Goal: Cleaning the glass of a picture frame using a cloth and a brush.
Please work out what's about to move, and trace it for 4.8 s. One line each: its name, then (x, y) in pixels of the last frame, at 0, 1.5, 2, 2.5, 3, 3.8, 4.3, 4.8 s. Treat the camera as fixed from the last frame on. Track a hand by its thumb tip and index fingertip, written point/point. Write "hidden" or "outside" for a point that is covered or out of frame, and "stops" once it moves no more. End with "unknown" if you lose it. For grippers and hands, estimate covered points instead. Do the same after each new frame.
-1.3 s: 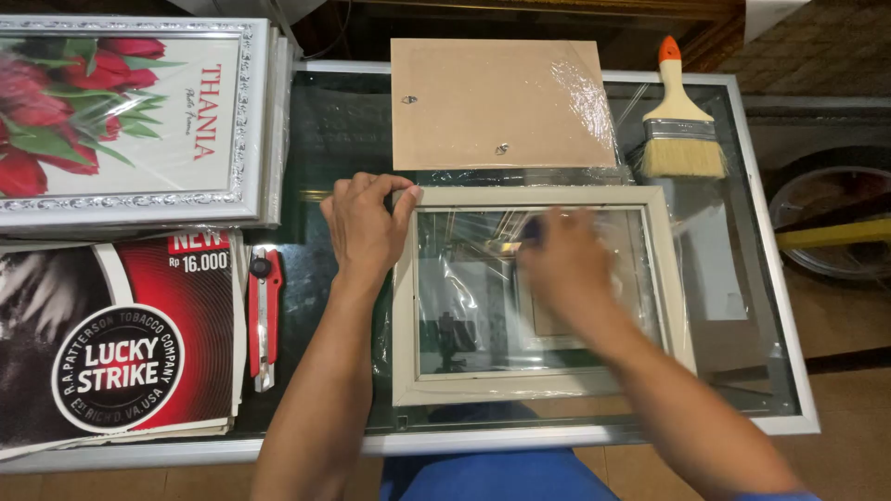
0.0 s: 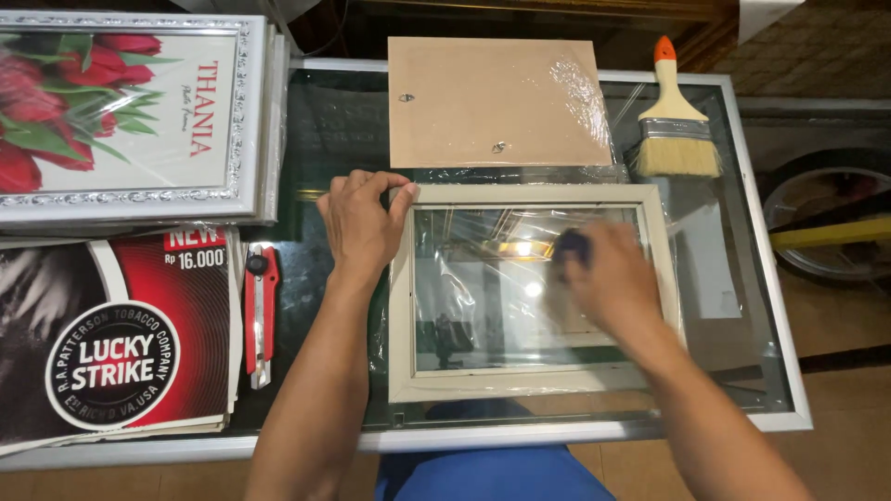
dark blue cloth: (571, 249) (423, 222) (540, 326) (488, 310) (582, 309) (544, 266) (438, 240) (622, 231)
right hand: (571, 263)/(585, 241) (429, 237)/(423, 208) (546, 357)/(523, 330) (509, 344)/(482, 316) (592, 334)/(575, 314) (547, 285)/(542, 257) (437, 257)/(454, 231) (620, 234)/(645, 224)

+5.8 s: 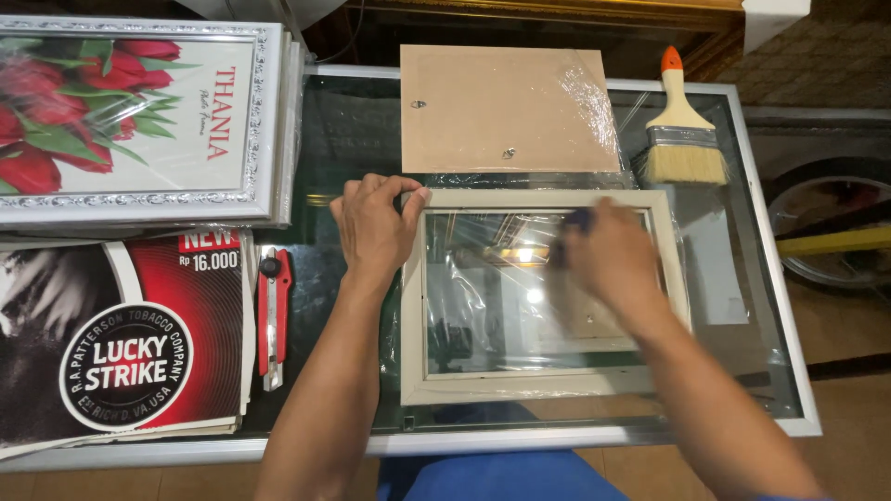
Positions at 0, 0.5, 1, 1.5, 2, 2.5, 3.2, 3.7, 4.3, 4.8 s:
dark blue cloth: (574, 231) (435, 269) (432, 228) (617, 233) (647, 343) (435, 322) (499, 318) (609, 318) (456, 288) (621, 252)
right hand: (572, 232)/(599, 207) (446, 287)/(435, 258) (440, 244)/(436, 218) (620, 236)/(624, 216) (664, 373)/(634, 345) (463, 352)/(430, 327) (523, 346)/(493, 317) (623, 347)/(602, 326) (468, 306)/(454, 277) (607, 259)/(637, 243)

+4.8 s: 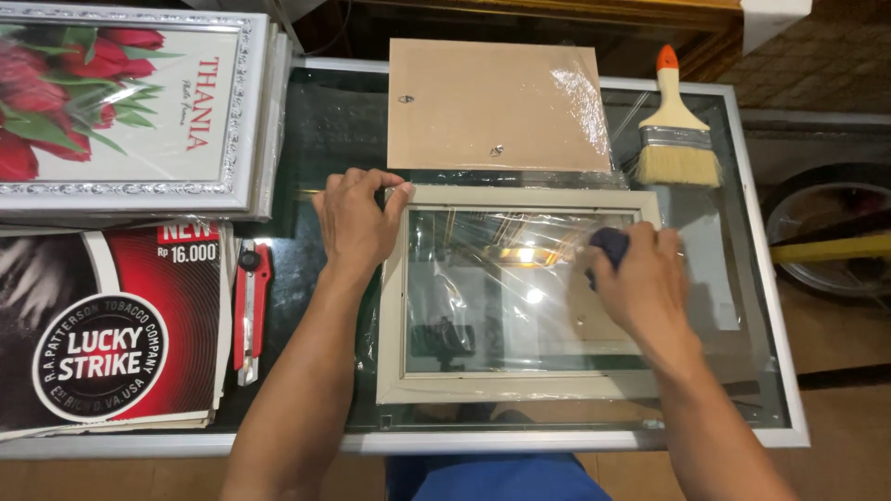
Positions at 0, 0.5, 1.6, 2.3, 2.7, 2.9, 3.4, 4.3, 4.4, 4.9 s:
dark blue cloth: (607, 250) (466, 257) (574, 238) (412, 242) (622, 239) (515, 235) (441, 283) (422, 298) (455, 304) (557, 323)
right hand: (593, 257)/(624, 242) (477, 283)/(475, 243) (575, 251)/(590, 221) (420, 260)/(426, 233) (622, 242)/(645, 233) (510, 253)/(532, 229) (450, 306)/(444, 269) (450, 323)/(425, 290) (475, 331)/(459, 300) (568, 354)/(557, 325)

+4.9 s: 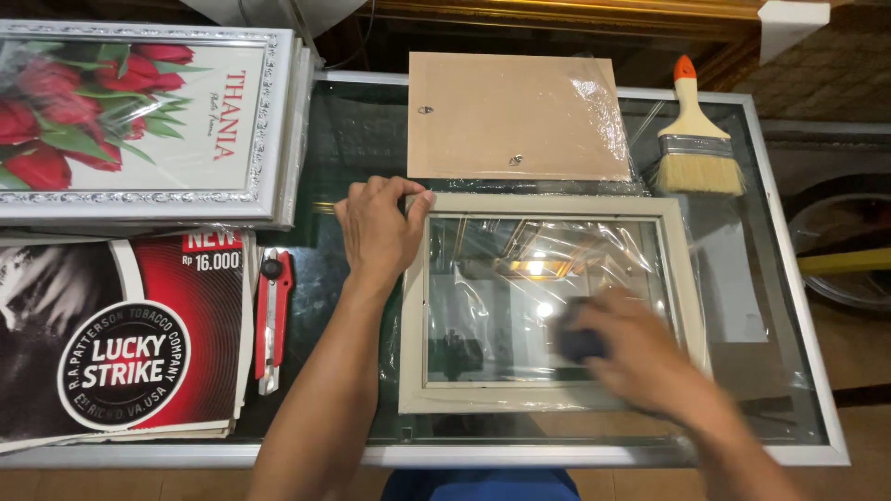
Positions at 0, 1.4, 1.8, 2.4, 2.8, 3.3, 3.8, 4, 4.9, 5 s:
dark blue cloth: (581, 333) (640, 257) (433, 244) (579, 250) (469, 243) (538, 245) (604, 241) (609, 239) (626, 332) (629, 332)
right hand: (592, 365)/(580, 335) (641, 269)/(653, 247) (443, 259)/(453, 235) (582, 267)/(594, 245) (477, 257)/(484, 226) (540, 259)/(555, 238) (606, 251)/(623, 234) (611, 251)/(629, 238) (645, 365)/(615, 338) (648, 363)/(621, 333)

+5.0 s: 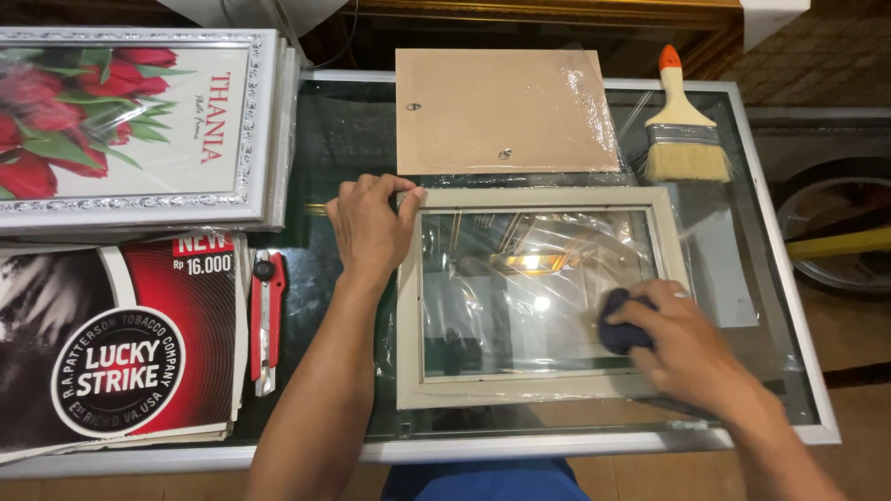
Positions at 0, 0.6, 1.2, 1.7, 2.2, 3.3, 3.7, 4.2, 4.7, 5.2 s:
dark blue cloth: (624, 321) (468, 278) (542, 241) (548, 250) (596, 240) (566, 232) (498, 242) (494, 258) (450, 342) (605, 267)
left hand: (419, 194)/(409, 194) (423, 197)/(411, 196) (422, 197)/(409, 196) (421, 199)/(410, 197) (418, 199)/(408, 197) (421, 201)/(413, 197) (422, 204)/(414, 199) (426, 215)/(416, 211) (422, 212)/(416, 211) (427, 205)/(419, 205)
right hand: (643, 352)/(616, 323) (485, 296)/(467, 266) (540, 269)/(554, 229) (561, 279)/(556, 240) (594, 252)/(603, 221) (564, 248)/(581, 219) (499, 263)/(509, 234) (492, 277)/(500, 245) (473, 369)/(448, 330) (615, 285)/(606, 255)

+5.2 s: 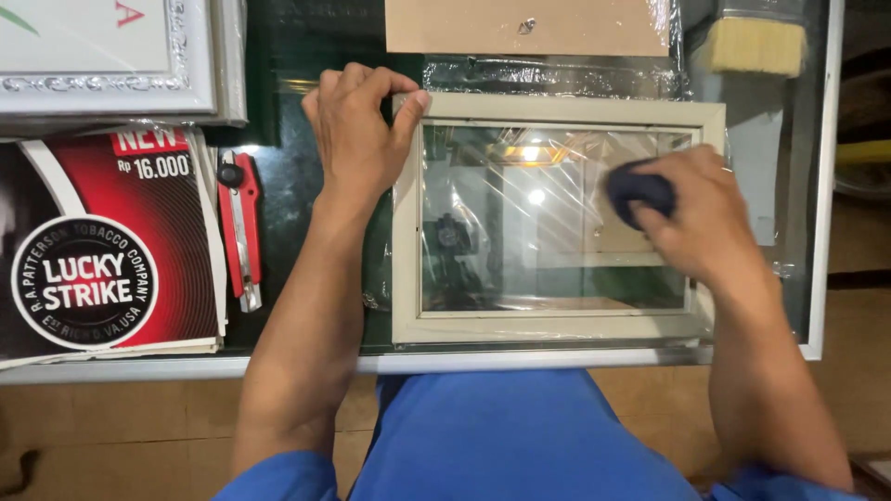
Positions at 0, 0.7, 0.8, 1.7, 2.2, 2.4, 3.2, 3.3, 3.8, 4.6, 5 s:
dark blue cloth: (638, 192) (641, 186) (657, 188) (592, 171) (611, 159) (644, 208) (615, 257) (659, 259) (450, 255) (466, 259) (590, 260)
left hand: (422, 96)/(411, 94) (415, 100)/(405, 96) (416, 100)/(406, 96) (406, 101)/(398, 96) (403, 97)/(393, 94) (404, 96)/(394, 96) (411, 97)/(393, 95) (412, 97)/(394, 95) (410, 98)/(394, 95) (408, 95)/(392, 93) (405, 93)/(391, 94)
right hand: (645, 215)/(642, 176) (644, 204)/(650, 169) (660, 201)/(672, 173) (594, 192)/(612, 160) (618, 180)/(617, 142) (658, 234)/(644, 188) (633, 287)/(602, 266) (672, 291)/(647, 272) (480, 288)/(450, 269) (496, 288)/(460, 275) (607, 289)/(583, 270)

